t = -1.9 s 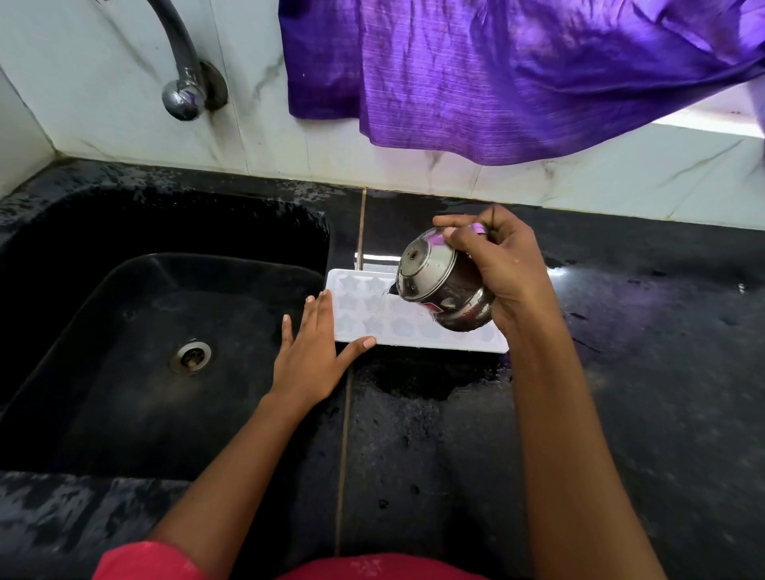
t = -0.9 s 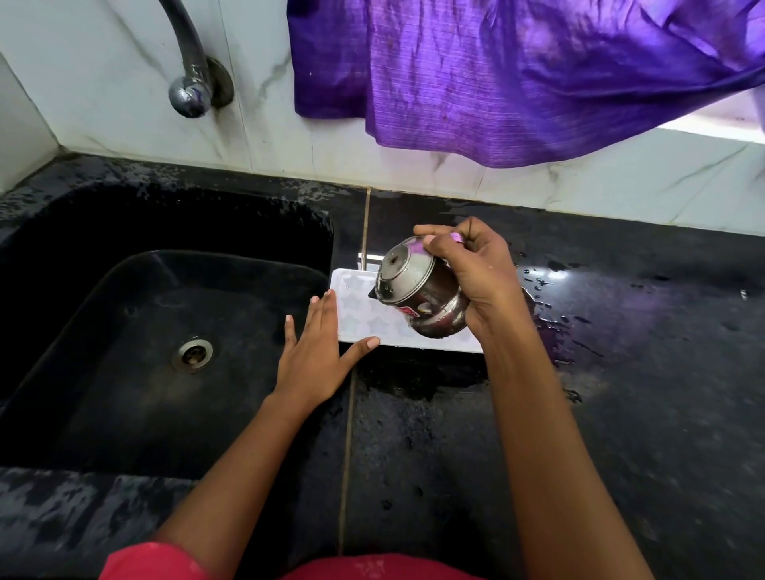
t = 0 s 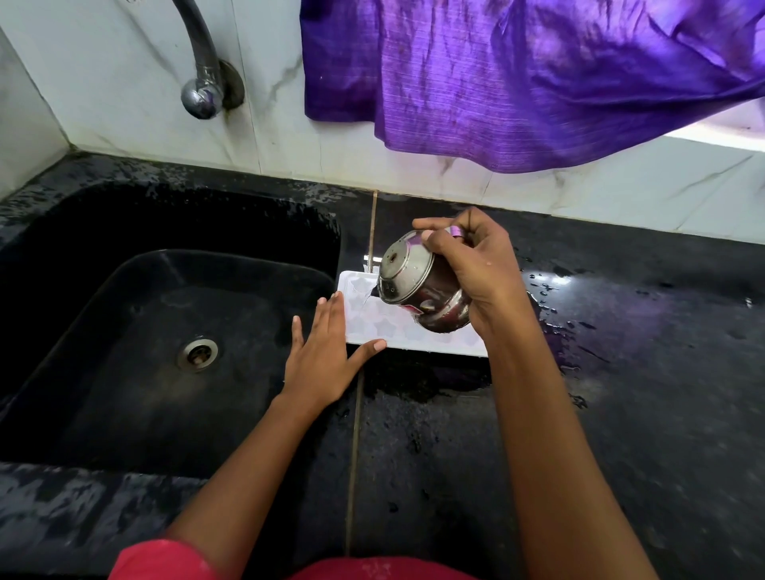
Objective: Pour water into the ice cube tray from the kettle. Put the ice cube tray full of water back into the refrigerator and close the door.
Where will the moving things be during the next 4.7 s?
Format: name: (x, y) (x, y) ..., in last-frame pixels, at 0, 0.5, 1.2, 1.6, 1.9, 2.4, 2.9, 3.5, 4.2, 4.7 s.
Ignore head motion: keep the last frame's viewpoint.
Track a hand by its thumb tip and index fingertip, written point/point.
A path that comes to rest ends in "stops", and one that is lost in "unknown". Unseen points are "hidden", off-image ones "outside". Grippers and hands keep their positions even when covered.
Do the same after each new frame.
small steel kettle: (427, 281) (426, 279) (430, 282) (427, 275) (428, 255) (429, 226) (422, 225) stops
left hand: (382, 337)/(335, 288) (381, 337)/(337, 288) (390, 336)/(340, 281) (429, 292)/(408, 248) (420, 272)/(402, 228) (415, 245)/(406, 201) (413, 244)/(401, 208) (414, 246)/(372, 206) (398, 348)/(340, 272) (386, 349)/(343, 277)
right hand: (426, 239)/(443, 239) (428, 235)/(445, 235) (454, 243)/(478, 253) (461, 244)/(474, 251) (470, 228)/(465, 234) (464, 209)/(465, 201) (453, 214)/(449, 205) (471, 220)/(473, 210) (461, 355)/(502, 291) (458, 357)/(497, 293)

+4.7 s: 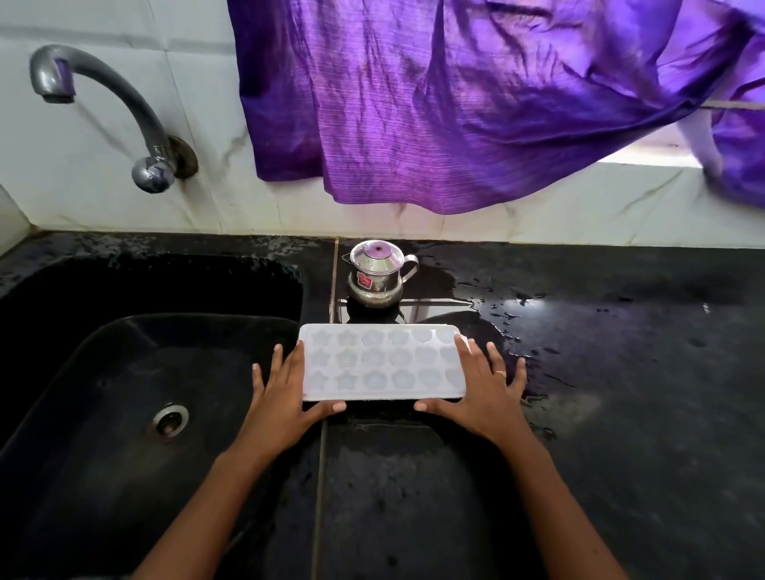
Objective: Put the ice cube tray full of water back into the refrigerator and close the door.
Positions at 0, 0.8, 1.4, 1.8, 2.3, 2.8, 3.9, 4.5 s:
white ice cube tray: (382, 361) (381, 360) (351, 361) (279, 381) (161, 457) (16, 566) hidden hidden
left hand: (344, 404)/(301, 332) (344, 406)/(297, 330) (309, 425)/(254, 334) (214, 471)/(147, 367) outside outside unknown
right hand: (417, 404)/(456, 330) (419, 406)/(457, 329) (389, 411)/(434, 320) (311, 435)/(371, 319) (192, 533)/(270, 357) outside/(144, 407) outside unknown

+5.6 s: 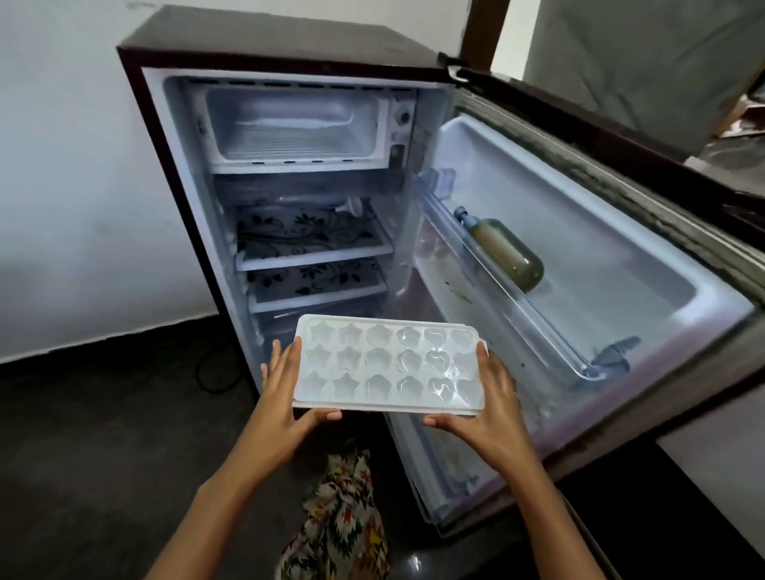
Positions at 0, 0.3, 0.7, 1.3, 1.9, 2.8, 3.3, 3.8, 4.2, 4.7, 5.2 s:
white ice cube tray: (388, 364) (366, 313) (341, 248) (314, 176) (308, 150) (303, 144) (295, 142) stops
maroon refrigerator door: (550, 323) (550, 323) (550, 323) (550, 323) (550, 323) (550, 323) (550, 323) (550, 323) (550, 323) (527, 339) (543, 348)
left hand: (347, 411)/(305, 330) (331, 344)/(286, 284) (310, 260)/(270, 219) (287, 184)/(250, 153) (281, 161)/(254, 129) (280, 153)/(244, 131) (290, 169)/(266, 138) (353, 217)/(328, 173) (460, 269)/(439, 213) (586, 337)/(558, 285) (610, 357)/(549, 286)
right hand: (421, 424)/(475, 332) (389, 356)/(436, 279) (368, 282)/(400, 222) (329, 185)/(359, 155) (330, 161)/(337, 128) (318, 146)/(335, 123) (326, 172)/(335, 157) (393, 198)/(406, 180) (531, 256)/(547, 235) outside outside

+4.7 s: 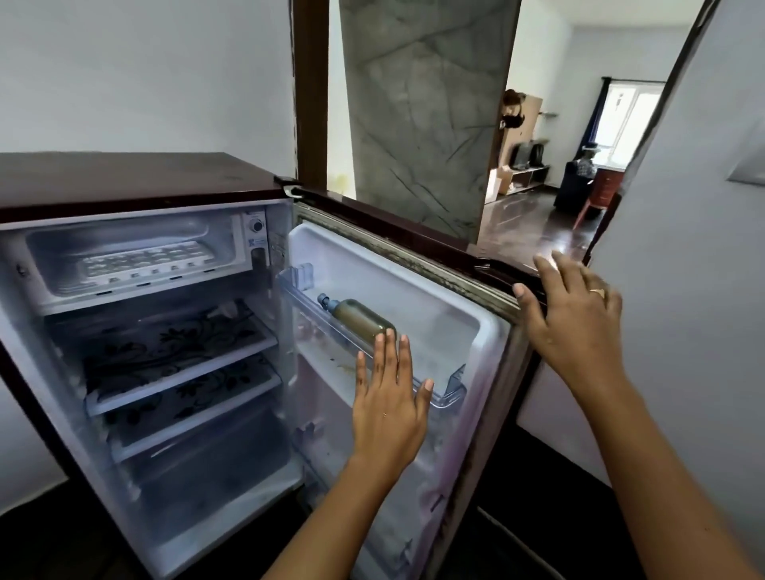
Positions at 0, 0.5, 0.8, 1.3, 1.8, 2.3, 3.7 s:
maroon refrigerator door: (400, 389) (410, 392) (393, 418) (297, 427) (216, 410) (190, 371) (145, 339)
left hand: (428, 374)/(402, 340) (442, 385)/(395, 343) (372, 408)/(340, 356) (214, 436)/(188, 396) (71, 419)/outside outside outside
right hand: (520, 282)/(538, 256) (531, 289)/(532, 267) (511, 300)/(493, 288) (352, 338)/(327, 338) (171, 432)/(158, 380) (53, 391)/(39, 346) (10, 357)/(22, 311)

